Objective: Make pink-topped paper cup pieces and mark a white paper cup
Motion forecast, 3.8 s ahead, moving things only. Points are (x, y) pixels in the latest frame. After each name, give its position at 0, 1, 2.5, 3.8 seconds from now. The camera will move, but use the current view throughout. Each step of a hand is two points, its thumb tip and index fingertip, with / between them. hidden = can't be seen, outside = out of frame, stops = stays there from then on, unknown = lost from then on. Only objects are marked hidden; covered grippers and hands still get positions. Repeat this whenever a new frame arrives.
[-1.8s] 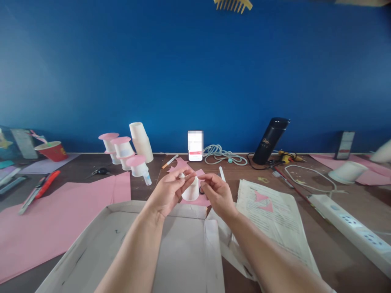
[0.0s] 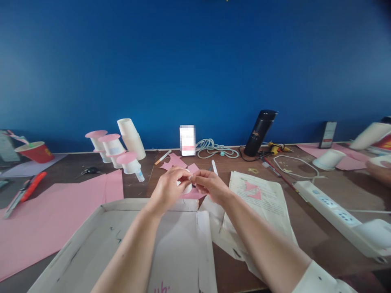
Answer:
left hand: (190, 179)/(194, 178) (185, 178)/(189, 177) (186, 182)/(192, 181) (179, 185)/(184, 170)
right hand: (191, 178)/(195, 181) (190, 175)/(191, 182) (187, 179)/(192, 183) (188, 180)/(188, 172)

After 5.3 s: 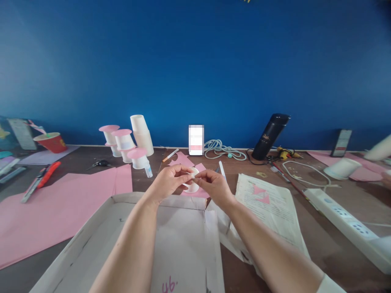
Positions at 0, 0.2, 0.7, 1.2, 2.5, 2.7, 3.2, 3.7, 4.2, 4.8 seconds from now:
small white paper piece: (193, 173) (193, 173) (183, 170) stops
left hand: (194, 175)/(193, 173) (193, 172)/(191, 171) (187, 166)/(185, 167) (188, 167)/(187, 169) (188, 167)/(187, 170) stops

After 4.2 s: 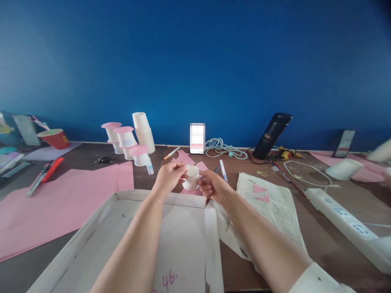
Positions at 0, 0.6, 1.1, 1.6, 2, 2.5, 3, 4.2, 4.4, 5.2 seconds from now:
small white paper piece: (186, 168) (187, 168) (186, 167) (178, 161) (177, 160) (177, 161) (182, 157) (194, 169) stops
left hand: (189, 165)/(188, 169) (188, 165)/(187, 169) (187, 163)/(187, 166) (178, 158)/(177, 160) (176, 158)/(176, 160) (177, 158)/(177, 161) (182, 156)/(182, 157) (194, 163)/(194, 172) (195, 162)/(195, 173) (196, 166)/(195, 174)
right hand: (199, 171)/(201, 178) (199, 171)/(200, 178) (200, 171)/(201, 176) (207, 161)/(207, 155) (199, 155)/(194, 154) (201, 149)/(196, 146) (205, 153)/(204, 151) (196, 169)/(193, 166) (197, 168)/(195, 167) (195, 170)/(196, 171)

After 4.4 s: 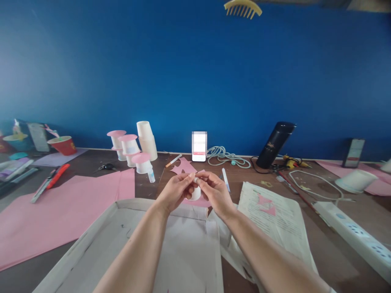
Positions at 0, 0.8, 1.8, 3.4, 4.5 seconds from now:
small white paper piece: (195, 179) (195, 180) (185, 174) hidden hidden
left hand: (197, 172)/(196, 183) (198, 176)/(196, 184) (187, 169)/(185, 177) (190, 173)/(189, 183) (191, 174)/(189, 184)
right hand: (198, 178)/(196, 177) (196, 180)/(197, 180) (204, 184)/(206, 186) (196, 187)/(195, 178) (197, 186)/(195, 178)

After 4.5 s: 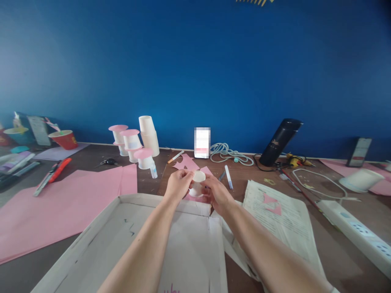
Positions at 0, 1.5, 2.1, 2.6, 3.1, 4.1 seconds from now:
small white paper piece: hidden hidden hidden hidden (191, 171) (202, 174)
left hand: (194, 171)/(192, 180) (195, 173)/(192, 181) (195, 173)/(193, 181) (195, 173)/(193, 182) (194, 167)/(189, 179) (202, 171)/(204, 172)
right hand: (201, 182)/(198, 175) (199, 182)/(198, 174) (201, 183)/(196, 176) (202, 182)/(197, 176) (210, 174)/(208, 170) (206, 176)/(203, 174)

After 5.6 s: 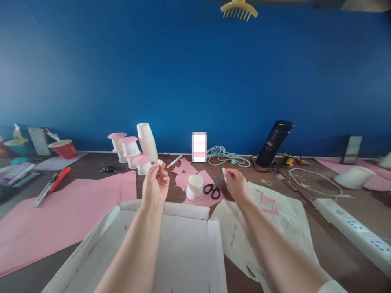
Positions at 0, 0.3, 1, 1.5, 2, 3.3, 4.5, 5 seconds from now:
small white paper piece: (160, 162) (137, 163) (149, 163) (157, 163) (187, 171) (192, 172) (191, 172) (195, 166)
small glue tube with blue label: (152, 177) (152, 177) (152, 173) (170, 167) (200, 180) (205, 174) (203, 177) (207, 172)
left hand: (162, 163)/(160, 162) (138, 162)/(139, 165) (149, 168)/(148, 168) (159, 164)/(159, 163) (186, 172)/(190, 173) (191, 171)/(192, 169) (190, 171)/(192, 174) (200, 176)/(199, 164)
right hand: (226, 173)/(225, 171) (225, 174)/(223, 172) (223, 175)/(221, 174) (223, 169)/(220, 168) (200, 186)/(200, 173) (207, 177)/(209, 172) (204, 183)/(205, 176) (207, 176)/(210, 173)

